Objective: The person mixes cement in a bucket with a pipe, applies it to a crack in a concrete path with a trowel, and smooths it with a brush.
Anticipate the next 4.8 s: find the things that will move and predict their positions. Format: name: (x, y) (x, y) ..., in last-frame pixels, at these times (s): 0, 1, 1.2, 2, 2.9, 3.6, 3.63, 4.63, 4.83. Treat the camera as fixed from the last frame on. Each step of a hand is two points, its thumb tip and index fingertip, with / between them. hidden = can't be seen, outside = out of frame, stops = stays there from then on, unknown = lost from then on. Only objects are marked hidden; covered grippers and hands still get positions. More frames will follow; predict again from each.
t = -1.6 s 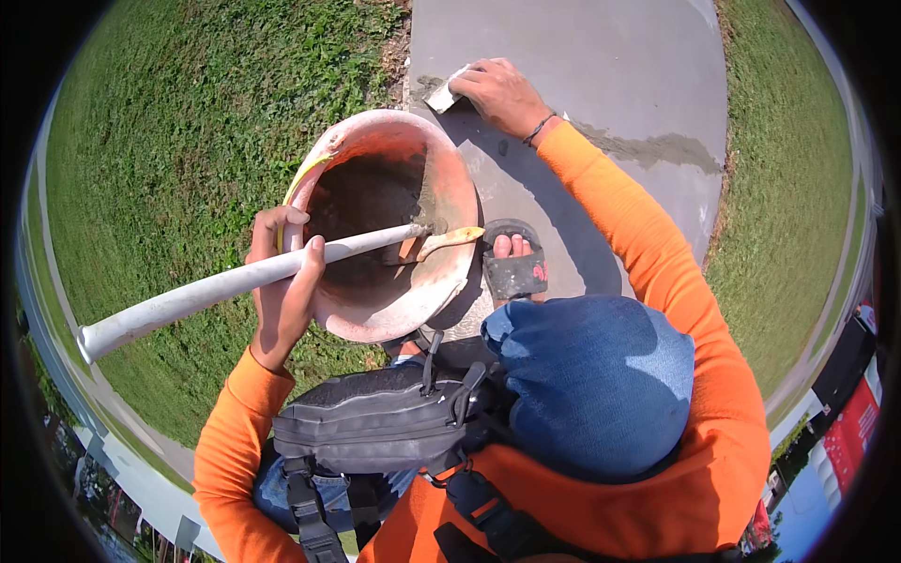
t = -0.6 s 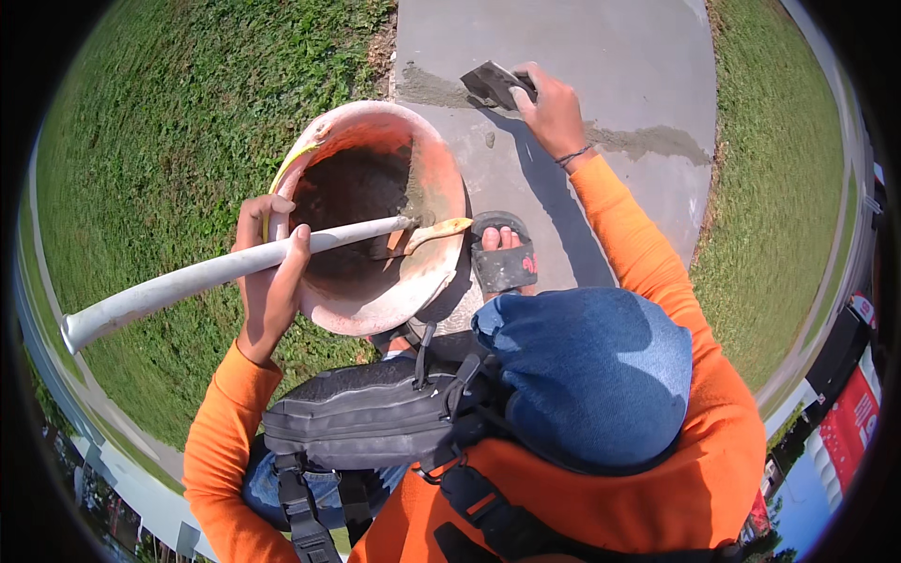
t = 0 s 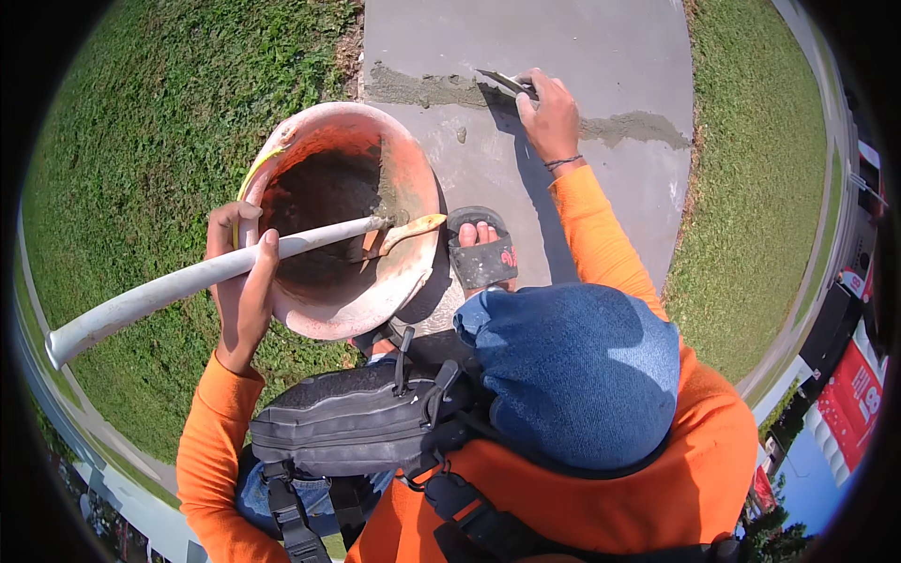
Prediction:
white PVC pipe: (214, 270) (217, 262) (216, 262) (220, 254) (216, 249) (211, 255) (208, 253) (191, 250) (192, 249)
small flat trowel: (505, 82) (527, 116) (546, 98) (504, 119) (540, 93) (547, 141) (548, 141) (360, 160) (360, 160)
left hand: (269, 235)/(255, 214) (263, 230)/(248, 211) (264, 227)/(250, 207) (259, 221)/(248, 204) (258, 218)/(246, 198) (262, 223)/(247, 200) (265, 221)/(250, 199) (280, 221)/(272, 185) (282, 219)/(273, 184)
right hand: (520, 97)/(523, 81) (535, 119)/(552, 116) (554, 111)/(559, 98) (509, 122)/(511, 107) (553, 107)/(547, 90) (559, 163)/(550, 140) (562, 160)/(555, 138) (431, 176)/(435, 160) (439, 223)/(445, 209)

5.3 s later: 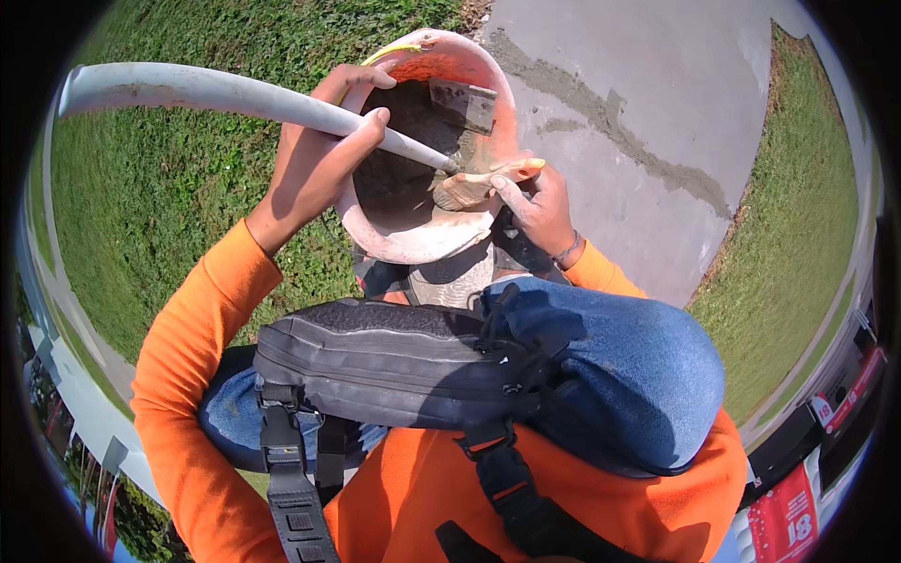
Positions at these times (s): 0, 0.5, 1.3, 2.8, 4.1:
white PVC pipe: (268, 100) (271, 113) (273, 140) (277, 149) (273, 149)
wooden-handled paintbrush: (483, 182) (568, 152) (575, 68) (485, 31) (504, 39)
left hand: (388, 114)/(393, 83) (377, 118)/(384, 89) (364, 127)/(364, 100) (356, 132)/(357, 102) (354, 131)/(351, 106)
right hand: (496, 180)/(496, 173) (583, 133)/(579, 136) (557, 60)/(570, 63) (489, 40)/(500, 34) (508, 47)/(515, 45)

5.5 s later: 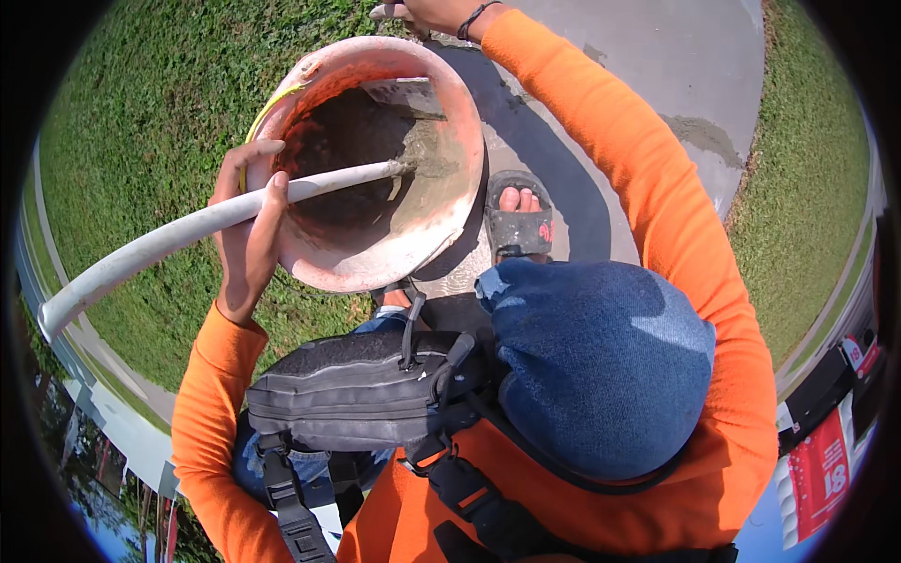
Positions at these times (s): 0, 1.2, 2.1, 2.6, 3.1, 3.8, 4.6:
white PVC pipe: (218, 217) (216, 200) (227, 191) (228, 184) (229, 180) (221, 195) (239, 179)
wooden-handled paintbrush: (415, 24) (590, 31) (594, 45) (665, 118) (548, 84) (636, 96) (598, 37)
left hand: (280, 173)/(277, 147) (287, 163)/(282, 133) (284, 158)/(282, 129) (277, 155)/(280, 126) (275, 151)/(280, 125) (281, 160)/(284, 134) (278, 152)/(283, 126)
right hand: (396, 16)/(403, 9) (628, 49)/(608, 36) (600, 44)/(594, 36) (673, 116)/(673, 106) (545, 84)/(544, 68) (624, 91)/(625, 77) (592, 36)/(593, 28)

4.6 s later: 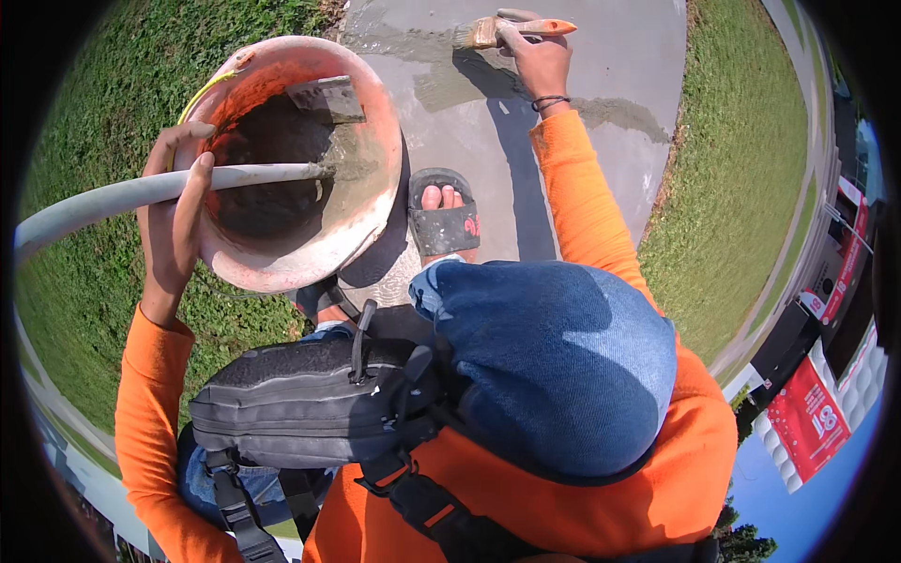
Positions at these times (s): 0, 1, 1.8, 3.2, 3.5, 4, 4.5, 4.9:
wooden-handled paintbrush: (512, 30) (401, 19) (564, 98) (496, 36) (548, 79) (511, 56) (598, 119) (640, 136)
right hand: (507, 28)/(508, 21) (444, 21)/(459, 14) (564, 89)/(568, 84) (495, 37)/(498, 31) (549, 73)/(551, 69) (512, 52)/(515, 49) (599, 114)/(601, 111) (637, 130)/(643, 132)

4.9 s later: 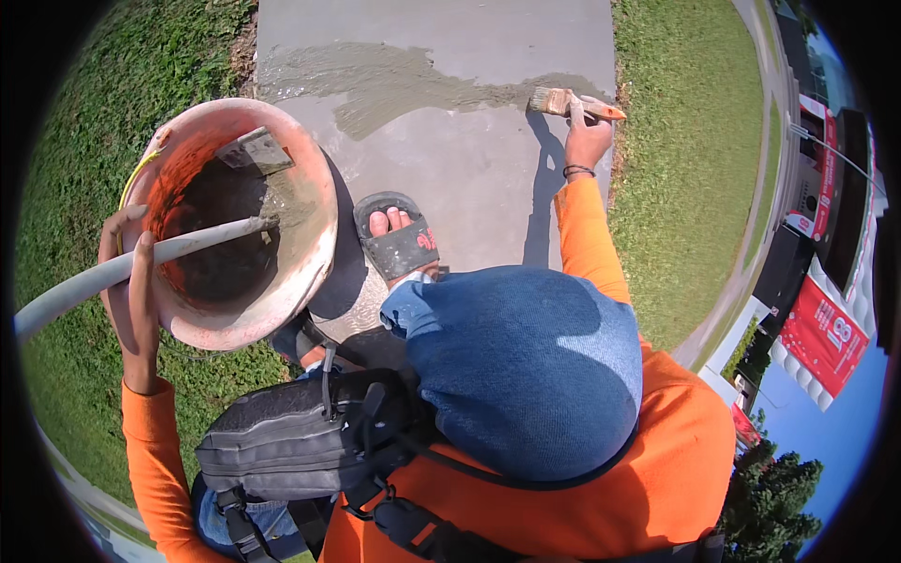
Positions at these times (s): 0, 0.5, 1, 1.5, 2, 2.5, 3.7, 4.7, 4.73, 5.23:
white PVC pipe: (138, 260) (136, 255) (136, 257) (106, 269) (107, 248) (106, 235) (127, 244) (119, 244) (120, 243) (118, 251)
wooden-handled paintbrush: (574, 104) (550, 99) (570, 103) (283, 170) (311, 145) (449, 111) (511, 106) (523, 91) (536, 93) (551, 93)
left hand: (141, 235)/(141, 211) (139, 232)/(138, 207) (139, 233)/(139, 207) (166, 228)/(163, 209) (167, 221)/(168, 208) (168, 211)/(169, 200) (138, 217)/(142, 209) stops
right hand: (570, 99)/(577, 99) (540, 96)/(546, 92) (562, 96)/(568, 92) (285, 180)/(282, 164) (305, 146)/(312, 145) (471, 107)/(460, 103) (507, 113)/(513, 100) (523, 86)/(527, 85) (534, 89)/(537, 88) (552, 88)/(553, 86)

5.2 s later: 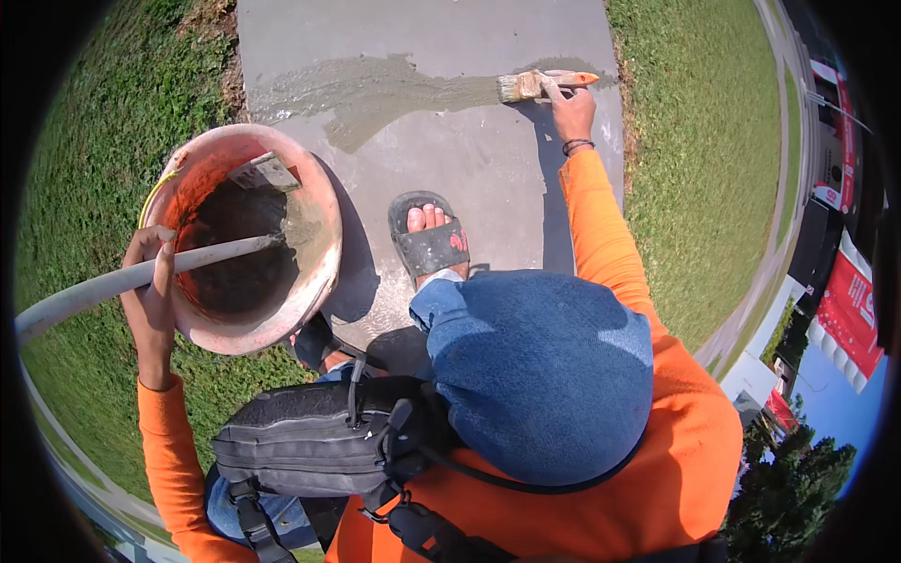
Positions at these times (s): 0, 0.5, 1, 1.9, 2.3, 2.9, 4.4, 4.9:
white PVC pipe: (144, 273) (145, 271) (153, 273) (125, 271) (118, 274) (126, 244) (140, 282) (138, 278)
wooden-handled paintbrush: (546, 83) (535, 84) (539, 82) (280, 196) (290, 182) (361, 151) (620, 104) (643, 100)
left hand: (165, 243)/(168, 236) (164, 243)/(167, 236) (155, 249)/(158, 244) (179, 237)/(181, 231) (186, 242)/(187, 233) (182, 225)/(186, 218) (161, 250)/(161, 256) (161, 248)/(162, 253)
right hand: (546, 78)/(548, 76) (532, 77)/(536, 75) (538, 77)/(541, 77) (278, 207)/(277, 188) (289, 192)/(292, 174) (385, 129)/(376, 137) (623, 110)/(624, 95) (637, 99)/(642, 95)

